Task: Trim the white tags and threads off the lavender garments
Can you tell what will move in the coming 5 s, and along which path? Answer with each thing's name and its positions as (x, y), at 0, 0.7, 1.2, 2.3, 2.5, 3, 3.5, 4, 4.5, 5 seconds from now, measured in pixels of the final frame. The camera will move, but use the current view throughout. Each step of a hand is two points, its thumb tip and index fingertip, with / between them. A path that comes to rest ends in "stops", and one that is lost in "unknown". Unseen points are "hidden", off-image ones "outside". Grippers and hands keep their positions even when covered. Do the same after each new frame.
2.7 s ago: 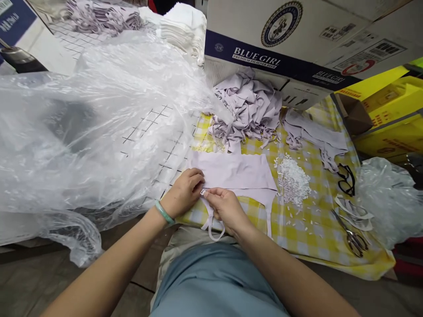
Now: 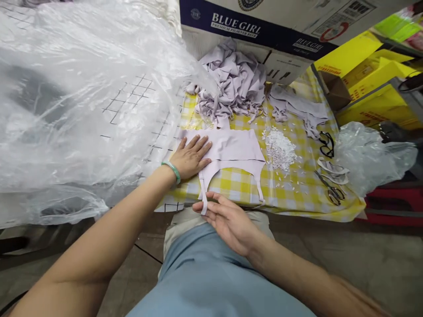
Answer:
lavender camisole top: (223, 151) (226, 153) (229, 153) (225, 151) (229, 149) (227, 147) (232, 141) (224, 145) (219, 148) (218, 147)
left hand: (208, 159)/(210, 144) (261, 185)/(267, 183) (264, 185)/(265, 186) (262, 183)/(265, 185) (264, 181)/(266, 184) (263, 181)/(264, 184) (263, 156)/(263, 156) (238, 162)/(240, 163) (228, 155)/(231, 157) (229, 155)/(232, 155)
right hand: (206, 204)/(206, 197) (274, 200)/(271, 205) (288, 228)/(281, 239) (273, 187)/(263, 184) (290, 168)/(278, 169) (302, 124)/(288, 131) (272, 150)/(264, 163) (247, 167)/(243, 173) (232, 161)/(231, 167) (234, 159)/(234, 166)

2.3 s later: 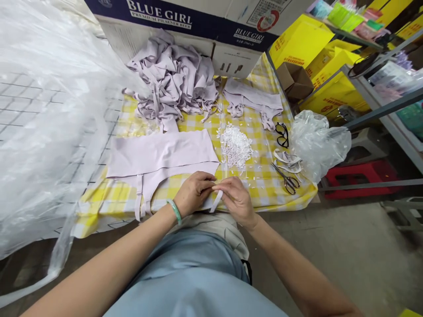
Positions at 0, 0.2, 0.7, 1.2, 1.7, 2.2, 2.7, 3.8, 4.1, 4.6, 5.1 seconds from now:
lavender camisole top: (164, 158) (164, 157) (159, 155) (153, 150) (160, 152) (163, 155) (161, 154) (162, 152) (163, 152) (162, 153) (165, 157)
left hand: (213, 186)/(219, 188) (215, 185)/(218, 187) (213, 184)/(216, 187) (195, 162)/(201, 160) (177, 169)/(180, 171) (173, 162)/(178, 162) (174, 161)/(179, 161) (173, 157)/(181, 161) (173, 157)/(181, 160) (176, 151)/(184, 149) (167, 150)/(173, 141)
right hand: (218, 192)/(209, 190) (227, 170)/(218, 172) (234, 120)/(226, 128) (195, 155)/(195, 170) (187, 174)/(187, 180) (178, 167)/(178, 174) (180, 165)/(181, 173) (175, 161)/(175, 166) (178, 159)/(177, 163) (191, 174)/(192, 172) (212, 203)/(208, 196)

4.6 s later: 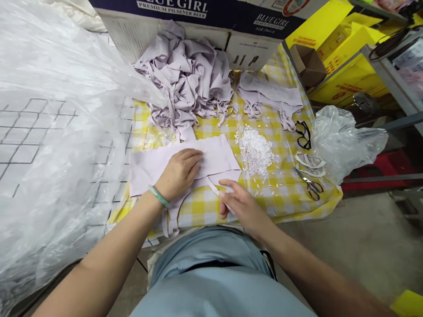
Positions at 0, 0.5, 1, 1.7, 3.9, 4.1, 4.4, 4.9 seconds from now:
lavender camisole top: (185, 167) (189, 172) (187, 172) (191, 169) (282, 84) (267, 90) (261, 95) (262, 97)
left hand: (200, 164)/(205, 159) (190, 164)/(193, 152) (127, 168)/(123, 158) (139, 160)/(133, 157) (271, 42)/(261, 53) (255, 61)/(249, 61) (245, 75)/(240, 73) (242, 77)/(238, 76)
right hand: (220, 191)/(217, 186) (243, 220)/(237, 212) (232, 160)/(236, 165) (233, 146)/(235, 149) (339, 68)/(329, 72) (305, 77)/(306, 77) (293, 88)/(295, 89) (295, 91)/(294, 92)

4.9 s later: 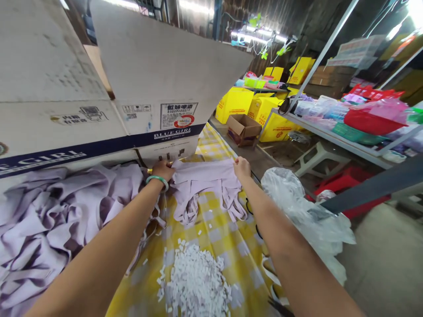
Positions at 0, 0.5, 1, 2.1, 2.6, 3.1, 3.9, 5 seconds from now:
left hand: (174, 169)/(172, 168) (221, 178)/(223, 173) (230, 182)/(227, 172) (182, 220)/(179, 216) outside unknown
right hand: (234, 162)/(234, 162) (222, 210)/(225, 207) (239, 219)/(241, 218) (187, 180)/(187, 170) (102, 248)/(109, 249) outside outside outside

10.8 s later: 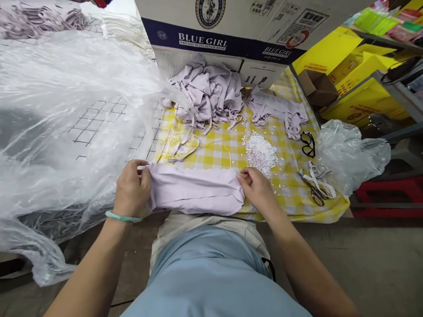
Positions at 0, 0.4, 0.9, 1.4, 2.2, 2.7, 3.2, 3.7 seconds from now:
lavender camisole top: (194, 188) (195, 188) (190, 188) (191, 186) (198, 175) (196, 173) (196, 173) (196, 177)
thin lavender strap: (185, 148) (185, 148) (185, 148) (185, 148) (193, 131) (208, 111) hidden hidden
left hand: (149, 169)/(149, 163) (156, 194)/(158, 182) (141, 201)/(145, 196) (147, 174)/(141, 172) (182, 170)/(188, 171) (201, 122)/(198, 127) (183, 120)/(180, 120) (156, 183)/(159, 182)
right hand: (239, 175)/(240, 173) (235, 186)/(237, 176) (241, 193)/(237, 193) (235, 166)/(240, 166) (208, 123)/(202, 124) (222, 94)/(213, 88) (215, 117)/(207, 114) (214, 177)/(215, 170)

